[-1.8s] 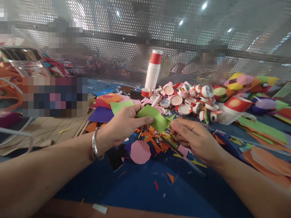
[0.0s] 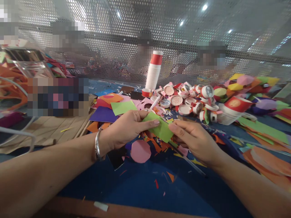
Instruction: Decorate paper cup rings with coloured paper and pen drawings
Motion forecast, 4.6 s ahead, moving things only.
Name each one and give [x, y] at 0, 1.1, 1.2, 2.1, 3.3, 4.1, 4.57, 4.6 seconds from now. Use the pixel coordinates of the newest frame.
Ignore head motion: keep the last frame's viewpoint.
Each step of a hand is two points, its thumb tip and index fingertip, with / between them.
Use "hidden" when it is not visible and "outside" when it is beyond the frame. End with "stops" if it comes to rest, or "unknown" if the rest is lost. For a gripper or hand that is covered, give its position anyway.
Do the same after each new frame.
small green paper piece: [160, 127] [163, 133] [163, 133] [153, 113] [155, 121] [161, 128] [163, 128] [163, 128]
left hand: [164, 124]/[162, 128] [165, 129]/[160, 136] [165, 129]/[161, 136] [153, 112]/[150, 112] [161, 128]/[160, 119] [163, 132]/[170, 136] [162, 124]/[165, 137] [165, 125]/[166, 137]
right hand: [169, 124]/[180, 138] [168, 126]/[176, 142] [168, 126]/[175, 141] [162, 129]/[171, 139] [165, 137]/[161, 137] [167, 128]/[168, 129] [168, 125]/[172, 128] [168, 125]/[172, 127]

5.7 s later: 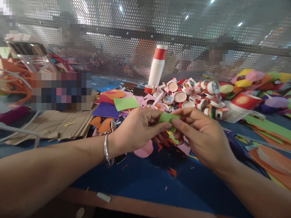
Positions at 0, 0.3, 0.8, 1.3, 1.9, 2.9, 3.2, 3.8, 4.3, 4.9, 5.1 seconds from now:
small green paper piece: [169, 119] [167, 115] [163, 118] [161, 115] [163, 118] [160, 115] [161, 115] [160, 116] [160, 115] [160, 115] [163, 116]
left hand: [173, 125]/[170, 130] [170, 121]/[172, 122] [171, 129]/[170, 128] [168, 123]/[167, 122] [165, 116]/[160, 123] [162, 109]/[162, 114] [163, 111]/[164, 115] [165, 114]/[167, 117] [167, 123]/[166, 121] [160, 115]/[164, 113] [163, 116]/[167, 117]
right hand: [172, 120]/[173, 117] [167, 125]/[171, 125] [166, 124]/[168, 125] [166, 121]/[168, 122] [165, 123]/[169, 128] [173, 116]/[172, 116] [171, 123]/[169, 117] [167, 122]/[165, 122] [165, 122]/[165, 122] [168, 124]/[166, 123] [170, 121]/[169, 122]

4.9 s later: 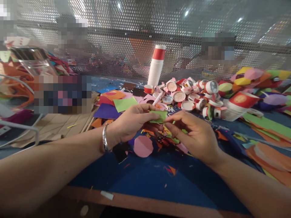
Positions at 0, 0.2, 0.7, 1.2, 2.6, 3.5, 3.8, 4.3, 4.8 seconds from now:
small green paper piece: [159, 117] [162, 117] [162, 118] [163, 119] [166, 120] [151, 108] [150, 108] [147, 108] [156, 114]
small dark red scissors: [172, 140] [172, 140] [172, 140] [172, 140] [172, 140] [172, 140] [174, 141] [178, 136] [169, 123]
left hand: [160, 116]/[163, 115] [162, 118]/[166, 119] [171, 125]/[169, 121] [168, 121]/[169, 123] [167, 117]/[167, 120] [154, 109]/[153, 109] [152, 109]/[152, 109] [153, 109]/[148, 110] [159, 115]/[156, 116]
right hand: [166, 125]/[165, 124] [169, 122]/[168, 123] [171, 118]/[172, 121] [171, 119]/[170, 118] [167, 122]/[170, 124] [171, 128]/[175, 129] [167, 146]/[171, 147] [171, 138]/[174, 141] [171, 128]/[172, 130]

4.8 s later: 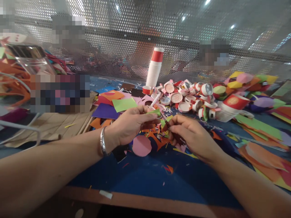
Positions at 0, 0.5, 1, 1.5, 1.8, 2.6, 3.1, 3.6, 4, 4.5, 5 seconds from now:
small green paper piece: [155, 114] [158, 111] [155, 108] [159, 111] [160, 112] [157, 120] [159, 123] [162, 120] [160, 115] [156, 111] [160, 114]
small dark red scissors: [167, 123] [169, 115] [166, 114] [165, 117] [166, 118] [171, 111] [167, 113] [171, 111] [172, 110] [168, 114] [168, 120]
left hand: [157, 115]/[155, 115] [160, 113]/[157, 113] [157, 109]/[152, 112] [161, 113]/[157, 116] [163, 113]/[158, 117] [165, 125]/[164, 124] [171, 130]/[165, 124] [167, 123]/[166, 123] [167, 117]/[167, 121] [162, 115]/[162, 119] [165, 118]/[164, 123]
right hand: [169, 128]/[170, 129] [165, 121]/[168, 115] [168, 119]/[165, 119] [167, 120]/[163, 122] [168, 122]/[164, 124] [171, 117]/[170, 117] [165, 123]/[165, 116] [167, 123]/[170, 115] [172, 120]/[171, 113] [171, 120]/[167, 121] [172, 122]/[167, 124]

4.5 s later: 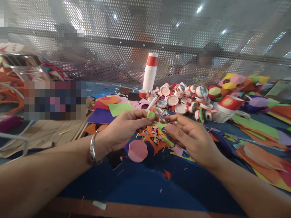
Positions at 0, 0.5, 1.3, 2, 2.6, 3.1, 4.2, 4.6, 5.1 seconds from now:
small green paper piece: [151, 116] [154, 118] [156, 122] [153, 120] [151, 118] [148, 115] [149, 115] [154, 120] [156, 121]
small dark red scissors: [162, 118] [163, 124] [165, 127] [169, 119] [167, 118] [161, 124] stops
left hand: [157, 119]/[157, 123] [159, 122]/[159, 127] [166, 128]/[157, 134] [158, 125]/[155, 128] [154, 122]/[155, 122] [143, 119]/[149, 119] [150, 118]/[154, 118] [157, 123]/[162, 125] [158, 124]/[160, 126]
right hand: [165, 124]/[162, 125] [166, 127]/[162, 128] [167, 130]/[165, 135] [173, 120]/[169, 121] [170, 120]/[169, 130] [167, 125]/[168, 137] [165, 125]/[167, 136] [166, 124]/[171, 137] [166, 125]/[169, 137]

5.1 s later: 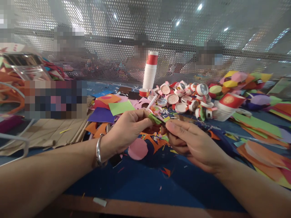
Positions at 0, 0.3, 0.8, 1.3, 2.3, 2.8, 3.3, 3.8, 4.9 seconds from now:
small green paper piece: [155, 119] [154, 119] [154, 120] [154, 121] [155, 122] [156, 119] [160, 126] [161, 122] [162, 120]
small dark red scissors: [162, 122] [162, 121] [161, 123] [162, 124] [161, 125] [165, 115] [175, 114] [178, 117] [178, 121]
left hand: [157, 122]/[159, 124] [156, 122]/[158, 124] [152, 122]/[158, 124] [151, 122]/[156, 124] [151, 124]/[156, 128] [156, 119]/[159, 121] [159, 126]/[164, 123] [163, 125]/[163, 124] [157, 121]/[159, 120]
right hand: [165, 122]/[168, 135] [165, 122]/[171, 136] [163, 123]/[168, 136] [164, 124]/[168, 136] [164, 124]/[172, 137] [167, 119]/[170, 129] [165, 124]/[171, 124] [165, 123]/[172, 121] [165, 124]/[170, 122]

